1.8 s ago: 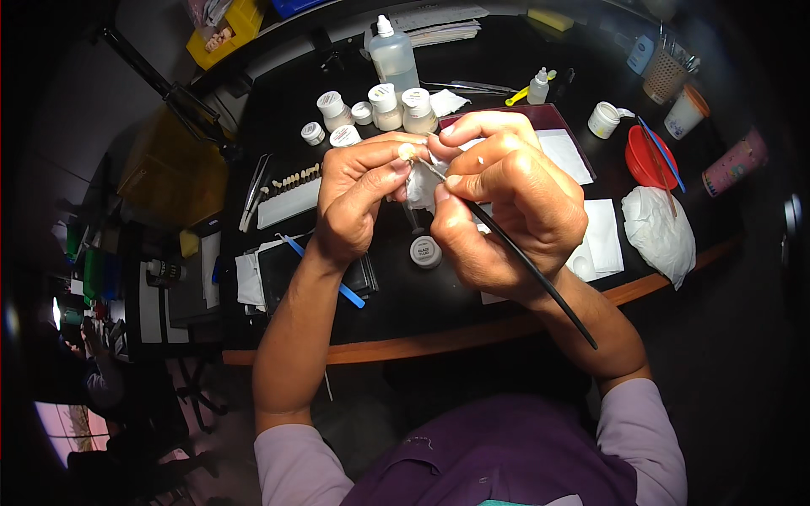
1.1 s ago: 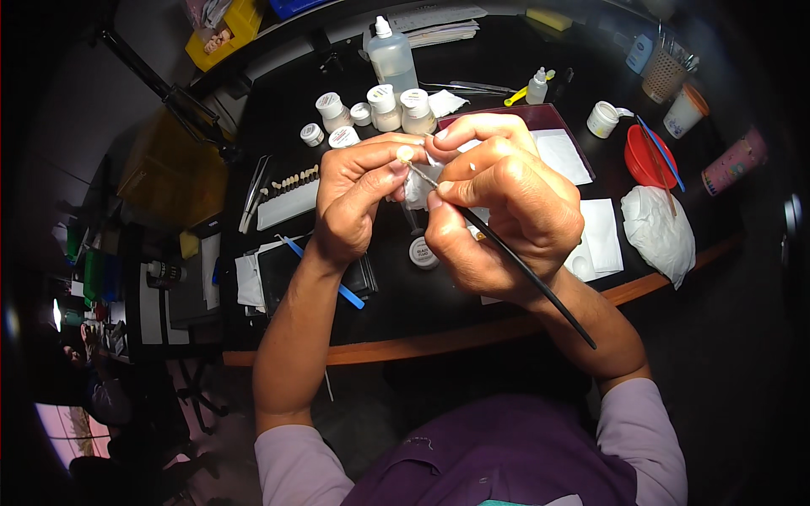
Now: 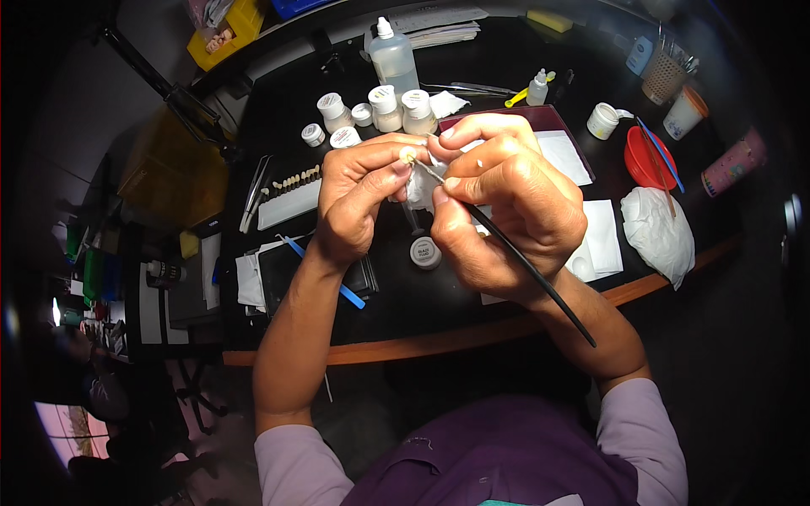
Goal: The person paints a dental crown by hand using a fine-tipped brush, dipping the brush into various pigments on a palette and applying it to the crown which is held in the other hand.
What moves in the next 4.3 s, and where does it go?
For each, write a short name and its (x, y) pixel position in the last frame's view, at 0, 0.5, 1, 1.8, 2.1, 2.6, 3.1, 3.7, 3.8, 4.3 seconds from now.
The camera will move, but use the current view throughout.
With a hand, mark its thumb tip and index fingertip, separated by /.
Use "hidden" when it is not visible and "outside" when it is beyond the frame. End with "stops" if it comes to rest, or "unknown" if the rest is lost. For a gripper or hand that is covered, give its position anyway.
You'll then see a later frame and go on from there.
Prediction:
black fine-tipped brush: (509, 244) (512, 248) (512, 252) (512, 252) (511, 251) (548, 245) (614, 252) (620, 262) (588, 254) (564, 231)
ivory dental crown on a holder: (408, 154) (408, 157) (410, 159) (408, 160) (408, 159) (423, 166) (418, 151) (422, 150) (425, 149) (433, 146)
crumpled white tissue: (421, 186) (423, 186) (425, 187) (423, 187) (424, 186) (446, 180) (432, 168) (438, 173) stops
left hand: (398, 167)/(432, 154) (399, 168)/(430, 154) (399, 166)/(431, 158) (398, 168)/(430, 157) (399, 168)/(431, 156) (410, 175)/(430, 159) (399, 163)/(415, 147) stops
right hand: (451, 191)/(460, 195) (457, 197)/(463, 199) (455, 203)/(465, 201) (454, 200)/(463, 201) (452, 202)/(461, 200) (489, 202)/(502, 200) (569, 230)/(577, 219) (579, 251)/(578, 244) (544, 252)/(538, 240) (517, 248)/(511, 242)

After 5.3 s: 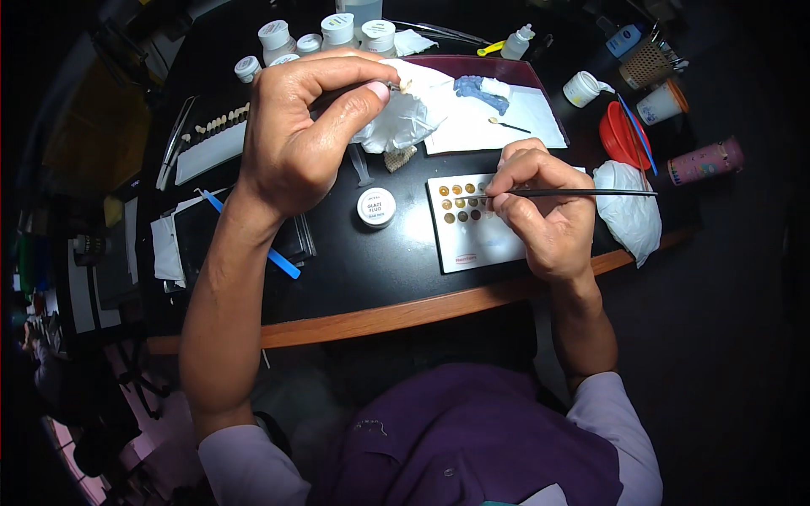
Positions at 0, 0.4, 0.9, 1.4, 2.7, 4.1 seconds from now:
black fine-tipped brush: (559, 192) (577, 178) (506, 220) (507, 220) (506, 219) (501, 214)
ivory dental crown on a holder: (405, 86) (363, 69) (362, 90) (364, 90) (366, 90) (363, 81)
crumpled white tissue: (408, 110) (407, 108) (393, 113) (394, 114) (395, 115) (387, 118)
left hand: (365, 94)/(390, 79) (341, 89)/(400, 77) (346, 98)/(402, 78) (346, 100)/(406, 78) (348, 100)/(407, 82) (353, 96)/(407, 82)
right hand: (500, 201)/(494, 194) (490, 147)/(511, 124) (424, 154)/(458, 157) (431, 150)/(451, 146) (434, 153)/(454, 150) (422, 145)/(450, 144)

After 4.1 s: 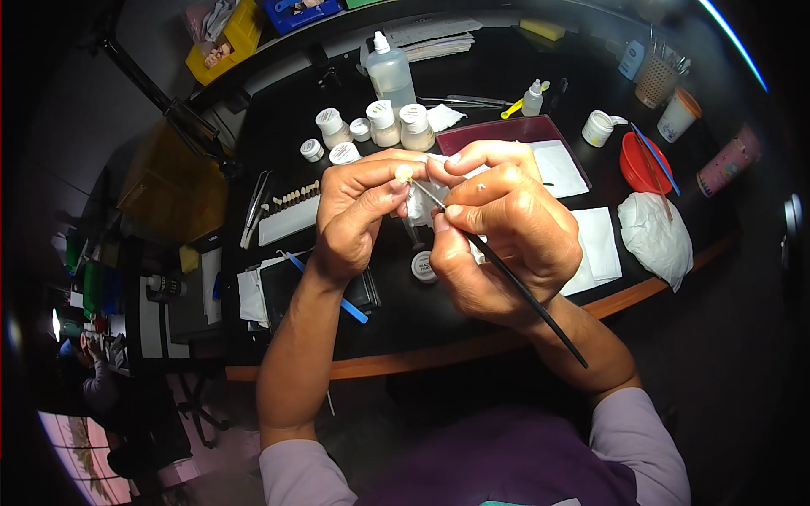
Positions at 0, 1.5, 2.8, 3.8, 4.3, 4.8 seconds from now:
black fine-tipped brush: (502, 266) (615, 218) (643, 251) (619, 295) (600, 310) (602, 311)
ivory dental crown on a holder: (402, 173) (391, 155) (385, 155) (395, 152) (416, 159) (428, 171)
crumpled white tissue: (424, 200) (429, 182) (427, 182) (429, 182) (435, 187) (442, 185)
left hand: (396, 187)/(436, 169) (378, 170)/(405, 150) (374, 169)/(401, 149) (382, 167)/(410, 150) (400, 175)/(421, 159) (408, 180)/(422, 165)
right hand: (446, 222)/(458, 223) (569, 228)/(566, 237) (606, 241)/(608, 240) (578, 286)/(582, 278) (559, 300)/(563, 293) (560, 298)/(565, 293)

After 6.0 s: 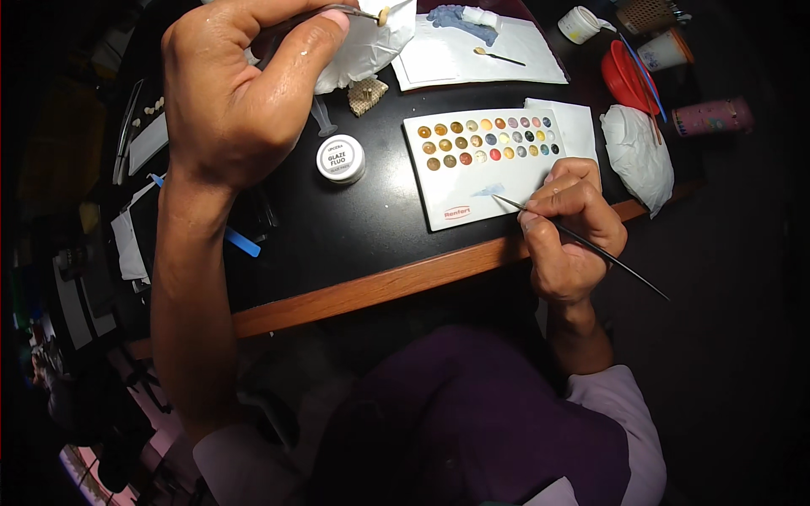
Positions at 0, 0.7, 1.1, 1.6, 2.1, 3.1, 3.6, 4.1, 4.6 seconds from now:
black fine-tipped brush: (582, 242) (580, 236) (580, 236) (579, 237) (578, 235) (603, 113) (568, 114) (570, 123) (568, 143)
ivory dental crown on a holder: (382, 16) (385, 16) hidden hidden hidden (376, 28) (393, 1) (408, 8) (405, 22)
crumpled white tissue: (370, 44) (367, 48) (368, 48) (373, 48) (369, 49) (398, 22) (409, 5) (421, 13) (433, 8)
left hand: (303, 26)/(330, 3) (316, 25)/(356, 11) (318, 22)/(355, 11) (317, 20)/(352, 10) (331, 19)/(366, 4) (343, 42)/(368, 12) (366, 17)/outside (377, 22)/outside (382, 29)/outside
right hand: (534, 215)/(535, 214) (529, 213)/(530, 210) (531, 212)/(531, 209) (529, 212)/(529, 208) (526, 212)/(526, 208) (488, 55)/(513, 37) (467, 55)/(521, 51) (477, 58)/(519, 50) (487, 73)/(518, 70)

